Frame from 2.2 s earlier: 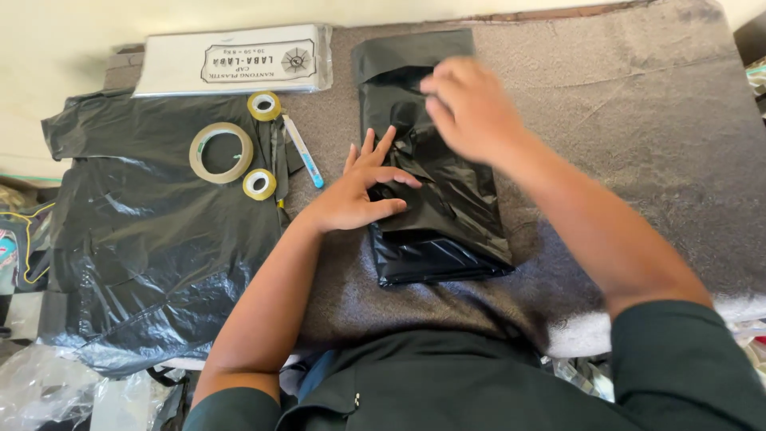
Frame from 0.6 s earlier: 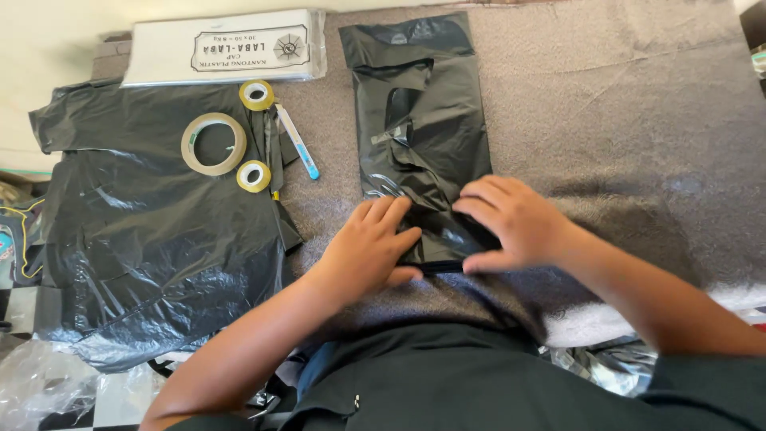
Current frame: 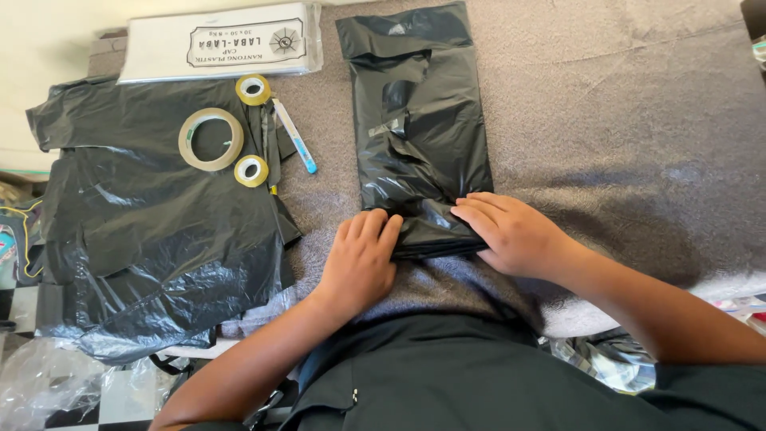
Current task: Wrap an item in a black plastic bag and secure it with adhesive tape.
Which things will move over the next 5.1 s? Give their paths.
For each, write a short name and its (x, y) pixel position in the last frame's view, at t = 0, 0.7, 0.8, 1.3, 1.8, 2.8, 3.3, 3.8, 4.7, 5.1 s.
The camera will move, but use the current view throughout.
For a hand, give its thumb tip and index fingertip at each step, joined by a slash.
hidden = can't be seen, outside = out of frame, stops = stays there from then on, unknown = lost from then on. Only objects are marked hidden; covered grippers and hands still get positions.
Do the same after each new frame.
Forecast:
black plastic-wrapped package: (419, 138) (420, 129) (421, 129) (421, 121) (416, 119) stops
left hand: (382, 259)/(398, 218) (372, 214)/(384, 196) (374, 203)/(381, 189) (383, 157)/(375, 162) (378, 142)/(363, 162) (422, 137)/(403, 105) stops
right hand: (469, 242)/(454, 209) (479, 202)/(475, 177) (475, 189)/(474, 161) (456, 165)/(469, 125) (418, 160)/(430, 98) (416, 151)/(417, 106) (415, 152)/(415, 107) stops

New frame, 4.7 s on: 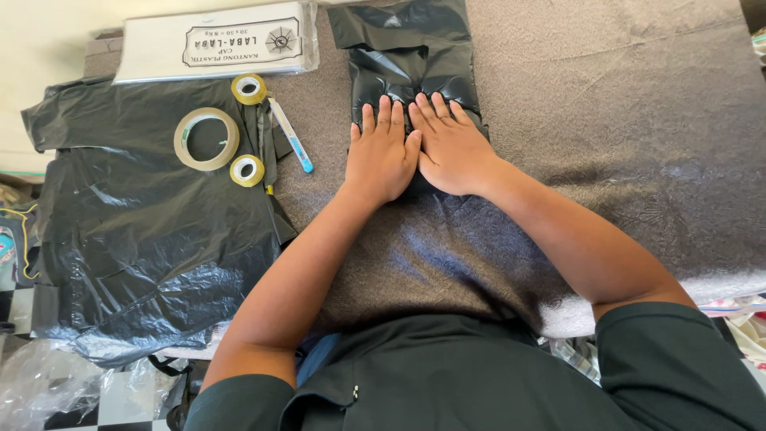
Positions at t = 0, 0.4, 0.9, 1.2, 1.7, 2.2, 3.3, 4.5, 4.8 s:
left hand: (417, 135)/(396, 107) (418, 133)/(396, 107) (418, 134)/(396, 108) (418, 133)/(396, 109) (417, 134)/(395, 109) (410, 133)/(395, 108) (405, 212)/(415, 156) (371, 111)/(365, 117) (368, 97)/(363, 120)
right hand: (414, 148)/(413, 110) (414, 147)/(413, 111) (415, 145)/(412, 111) (415, 146)/(412, 111) (415, 147)/(412, 112) (410, 150)/(413, 112) (415, 204)/(419, 137) (471, 102)/(470, 114) (470, 78)/(478, 112)

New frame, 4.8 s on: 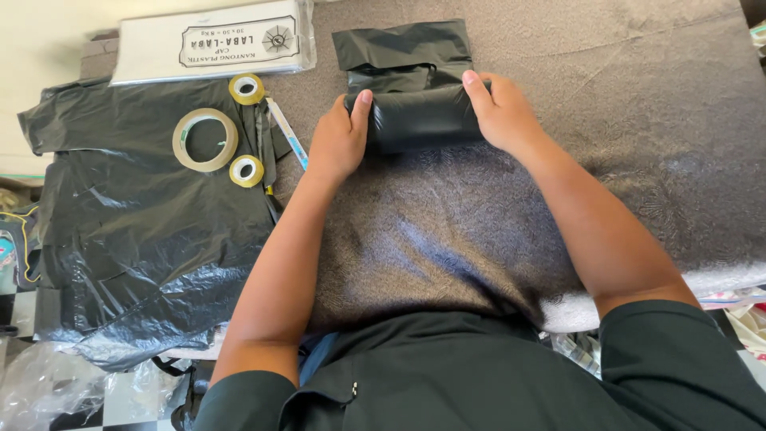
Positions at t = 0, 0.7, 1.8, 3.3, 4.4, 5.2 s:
black plastic-wrapped package: (418, 110) (416, 110) (415, 118) (416, 125) stops
left hand: (365, 94)/(360, 117) (365, 88)/(358, 120) (365, 95)/(361, 136) (366, 101)/(359, 144) (371, 107)/(351, 137) (404, 174)/(397, 105)
right hand: (467, 73)/(475, 108) (462, 71)/(483, 109) (457, 78)/(480, 119) (454, 87)/(461, 134) (416, 181)/(399, 102) (421, 170)/(421, 111)

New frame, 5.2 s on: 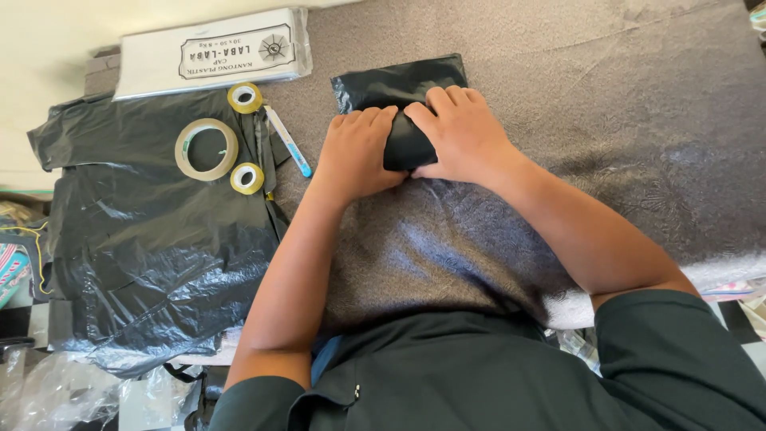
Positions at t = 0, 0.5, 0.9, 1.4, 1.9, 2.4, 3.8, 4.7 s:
black plastic-wrapped package: (407, 132) (413, 155) (415, 154) (413, 152) (413, 153) (412, 155) (413, 136) (410, 133)
left hand: (402, 178)/(393, 110) (413, 197)/(399, 143) (419, 190)/(391, 148) (421, 158)/(391, 121) (408, 118)/(406, 121) (401, 126)/(393, 129) (387, 97)/(380, 120) (384, 94)/(378, 116)
right hand: (419, 174)/(416, 116) (424, 201)/(427, 134) (433, 194)/(431, 136) (427, 194)/(423, 131) (427, 196)/(429, 124) (415, 176)/(424, 132) (396, 84)/(433, 109) (399, 83)/(428, 106)

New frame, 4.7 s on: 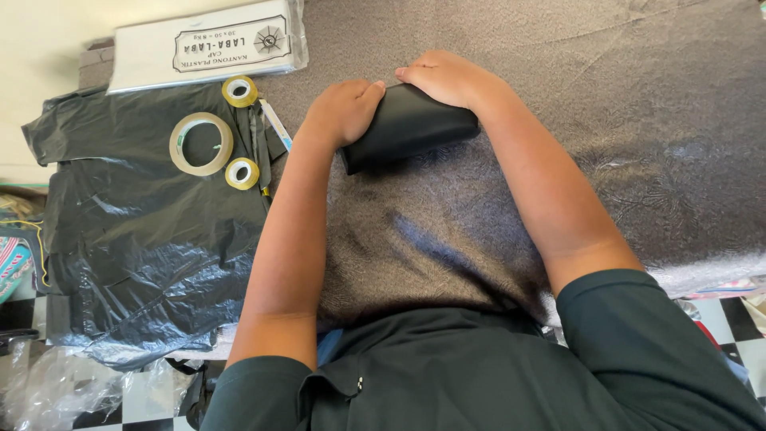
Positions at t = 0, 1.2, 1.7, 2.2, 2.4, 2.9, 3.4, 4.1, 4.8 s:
left hand: (381, 84)/(375, 107) (373, 85)/(367, 111) (374, 89)/(367, 114) (370, 88)/(365, 114) (371, 90)/(364, 115) (370, 89)/(364, 115) (370, 92)/(361, 115) (371, 89)/(363, 114) (384, 89)/(365, 93)
right hand: (396, 71)/(426, 95) (395, 71)/(425, 95) (396, 73)/(427, 95) (397, 70)/(421, 98) (398, 70)/(427, 93) (396, 71)/(426, 93) (397, 69)/(425, 93) (396, 70)/(424, 92) (393, 74)/(419, 79)

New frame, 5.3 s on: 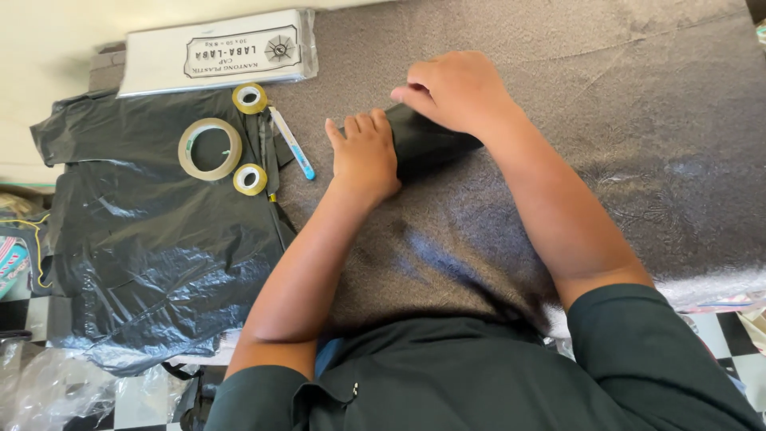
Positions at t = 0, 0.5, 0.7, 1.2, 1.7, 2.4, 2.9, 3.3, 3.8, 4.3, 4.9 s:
black plastic-wrapped package: (414, 144) (415, 140) (415, 140) (416, 143) (415, 135) (415, 115) (423, 137) (425, 144) (421, 137) (428, 131) (428, 131)
small yellowish tape roll: (249, 180) (249, 180) (249, 180) (249, 180) (249, 180) (249, 180) (249, 180) (249, 180) (250, 179) (251, 179) (283, 132)
left hand: (394, 173)/(373, 115) (386, 196)/(374, 121) (375, 184)/(349, 131) (366, 161)/(348, 122) (382, 164)/(411, 144) (401, 166)/(411, 128) (393, 115)/(403, 111) (399, 112)/(394, 123) (277, 162)/(279, 164) (265, 189)/(255, 183) (287, 154)/(289, 133)
right hand: (396, 92)/(426, 95) (447, 172)/(441, 104) (453, 171)/(449, 99) (465, 143)/(470, 129) (440, 143)/(437, 108) (437, 144)/(416, 123) (468, 107)/(452, 96) (428, 179)/(426, 127) (418, 166)/(426, 121) (290, 153)/(302, 170) (324, 140)/(316, 109)

